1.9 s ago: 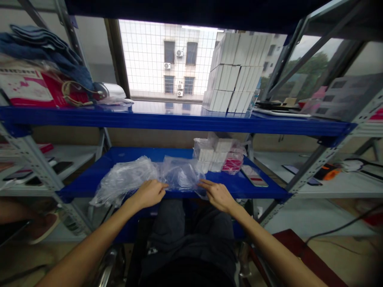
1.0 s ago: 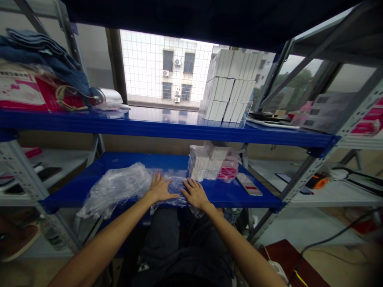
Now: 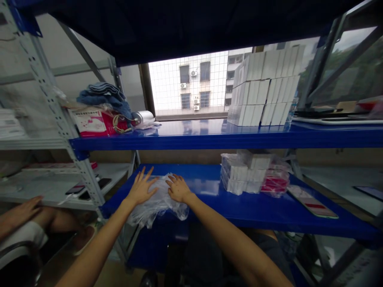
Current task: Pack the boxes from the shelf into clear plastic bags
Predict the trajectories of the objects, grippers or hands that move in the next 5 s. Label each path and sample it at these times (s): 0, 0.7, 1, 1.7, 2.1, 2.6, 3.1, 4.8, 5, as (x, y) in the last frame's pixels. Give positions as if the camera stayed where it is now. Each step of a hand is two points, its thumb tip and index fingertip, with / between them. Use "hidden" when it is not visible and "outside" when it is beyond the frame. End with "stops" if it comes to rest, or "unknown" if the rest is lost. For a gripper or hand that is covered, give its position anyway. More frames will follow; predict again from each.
empty clear plastic bag: (160, 195) (173, 193) (166, 196) stops
bundle of white and blue medicine boxes: (234, 163) (234, 163) (231, 161) (212, 171) (217, 195) (223, 193) (222, 194) (218, 193) (219, 194)
clear plastic wrapper: (233, 162) (233, 162) (232, 161) (210, 171) (218, 196) (225, 196) (223, 200) (221, 205) (221, 206)
left hand: (158, 188)/(159, 177) (169, 182)/(170, 175) (208, 185)/(210, 179) (199, 186)/(195, 175) (209, 193)/(212, 185) (216, 200)/(217, 197) (219, 188)/(217, 191) (209, 204)/(209, 190) (206, 199)/(207, 188)
right hand: (168, 189)/(165, 180) (179, 176)/(177, 171) (218, 164)/(219, 156) (219, 179)/(211, 165) (225, 206)/(214, 189) (236, 201)/(235, 199) (231, 199)/(239, 203) (235, 210)/(226, 187) (235, 213)/(227, 190)

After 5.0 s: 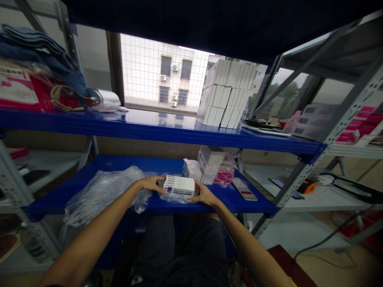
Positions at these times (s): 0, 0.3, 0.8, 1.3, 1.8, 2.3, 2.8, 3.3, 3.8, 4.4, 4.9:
bundle of white and blue medicine boxes: (179, 186) (178, 185) (180, 185) (181, 186) (192, 169) (192, 181) (188, 185) (179, 204) (183, 203) (182, 207) (197, 130)
clear plastic wrapper: (178, 196) (177, 195) (180, 196) (179, 199) (180, 190) (176, 194) (176, 187) stops
left hand: (166, 191)/(169, 180) (166, 174)/(166, 173) (176, 183)/(165, 171) (162, 178)/(165, 172) (167, 180)/(162, 170) (164, 181)/(167, 178) (154, 177)/(162, 171) (156, 190)/(160, 179) (168, 236)/(161, 185) (153, 202)/(155, 176) (174, 103)/(159, 79)
right hand: (190, 202)/(187, 182) (191, 195)/(192, 178) (188, 197)/(192, 179) (186, 198)/(191, 183) (192, 185)/(206, 171) (192, 196)/(206, 184) (196, 203)/(206, 183) (201, 196)/(195, 188) (198, 216)/(205, 186) (198, 247)/(201, 190) (199, 168)/(224, 130)

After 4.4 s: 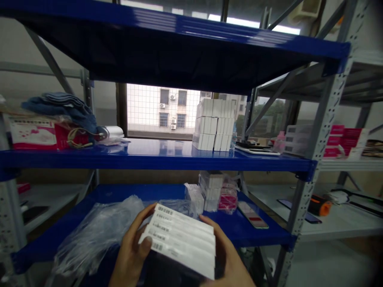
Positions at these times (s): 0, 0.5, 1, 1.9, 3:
bundle of white and blue medicine boxes: (181, 240) (187, 163) (190, 141) stops
left hand: (151, 236)/(154, 207) (166, 146)/(155, 128) (183, 141)/(183, 132) (182, 148)/(187, 138) (174, 204)/(183, 197)
right hand: outside/(200, 219) (192, 196)/(210, 160) (187, 141)/(193, 133) (201, 146)/(190, 132) (194, 195)/(188, 183)

